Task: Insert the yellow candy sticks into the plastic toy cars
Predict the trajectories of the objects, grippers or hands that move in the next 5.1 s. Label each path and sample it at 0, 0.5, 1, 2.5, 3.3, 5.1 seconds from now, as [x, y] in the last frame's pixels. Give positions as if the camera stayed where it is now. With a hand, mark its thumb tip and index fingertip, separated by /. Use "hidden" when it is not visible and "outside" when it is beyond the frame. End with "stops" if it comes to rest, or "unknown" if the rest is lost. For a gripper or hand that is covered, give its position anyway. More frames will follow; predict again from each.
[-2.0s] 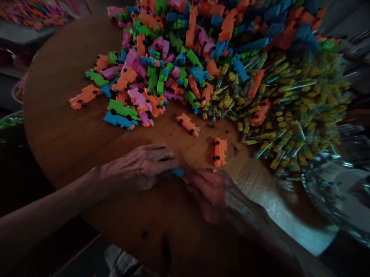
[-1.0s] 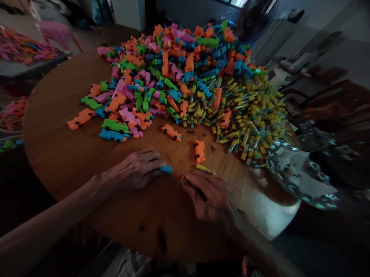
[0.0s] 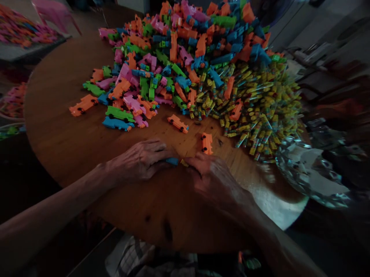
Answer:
blue plastic toy car: [171, 161] [171, 161] [173, 162] [189, 189] [194, 189] [201, 202]
yellow candy stick: [184, 162] [181, 165] [182, 165] [208, 196] [218, 192] hidden
left hand: [169, 163]/[174, 160] [169, 163]/[176, 159] [166, 163]/[178, 161] [201, 175]/[187, 185] [198, 195]/[198, 190] [205, 206]/[210, 202]
right hand: [191, 169]/[185, 170] [185, 169]/[183, 172] [186, 171]/[183, 174] [213, 205]/[205, 208] [221, 204]/[211, 182] [230, 223]/[218, 209]

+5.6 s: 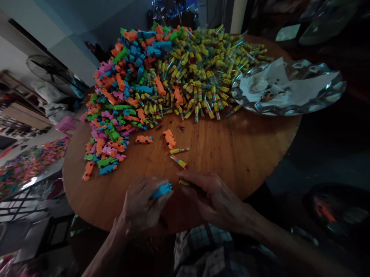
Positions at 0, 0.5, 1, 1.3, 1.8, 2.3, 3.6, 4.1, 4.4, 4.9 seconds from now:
blue plastic toy car: [161, 192] [158, 194] [171, 193] [174, 190] [177, 193] [176, 191] [177, 189] [177, 186] [179, 181] [180, 180]
left hand: [168, 191]/[168, 185] [155, 173]/[162, 192] [164, 176]/[169, 187] [169, 190]/[176, 177] [173, 191]/[180, 181] [170, 189]/[178, 179] [177, 187]/[181, 181] [175, 188]/[178, 179] stops
right hand: [187, 190]/[175, 182] [182, 190]/[173, 175] [178, 190]/[173, 196] [184, 189]/[179, 196] [187, 189]/[179, 191] [184, 189]/[177, 191] [188, 189]/[183, 183] [186, 189]/[180, 184] [188, 190]/[183, 181] [190, 190]/[182, 186]

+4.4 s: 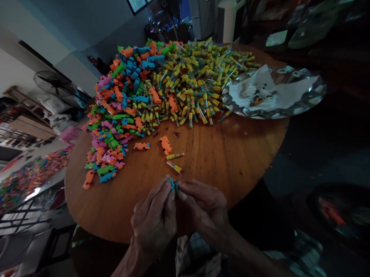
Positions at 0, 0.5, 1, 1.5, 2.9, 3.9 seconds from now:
right hand: [180, 195]/[173, 187] [182, 195]/[173, 191] [181, 192]/[172, 191] [180, 196]/[169, 193] [181, 197]/[173, 204] [185, 199]/[180, 190]

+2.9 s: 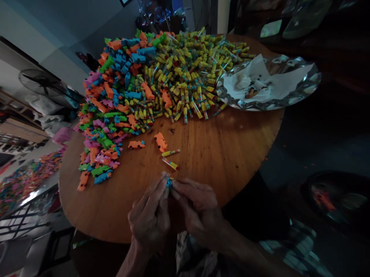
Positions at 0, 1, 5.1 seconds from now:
right hand: [176, 195]/[168, 202] [180, 196]/[173, 188] unknown

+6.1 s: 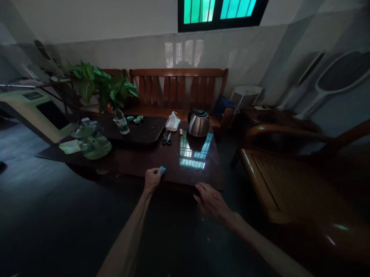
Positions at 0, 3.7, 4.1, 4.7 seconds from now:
blue plastic toy car: [161, 170] [162, 173] [181, 217] [188, 221]
black-handled scissors: [168, 138] [200, 180] [195, 221] [193, 236]
left hand: [164, 167]/[162, 174] [163, 172]/[163, 174] [183, 215]/[179, 222] [189, 219]/[187, 221]
right hand: [198, 195]/[195, 189] [209, 198]/[207, 201] [201, 238]/[198, 238] [193, 250]/[191, 248]

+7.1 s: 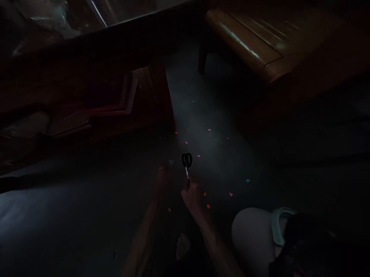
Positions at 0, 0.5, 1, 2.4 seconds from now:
blue plastic toy car: [171, 164] hidden hidden [259, 163]
black-handled scissors: [187, 168] [177, 169] [188, 146] hidden
left hand: [172, 163]/[171, 167] [174, 172]/[170, 172] unknown
right hand: [188, 179]/[185, 177] [180, 181]/[180, 177] [188, 165]/[184, 162] [221, 54]/[203, 59]

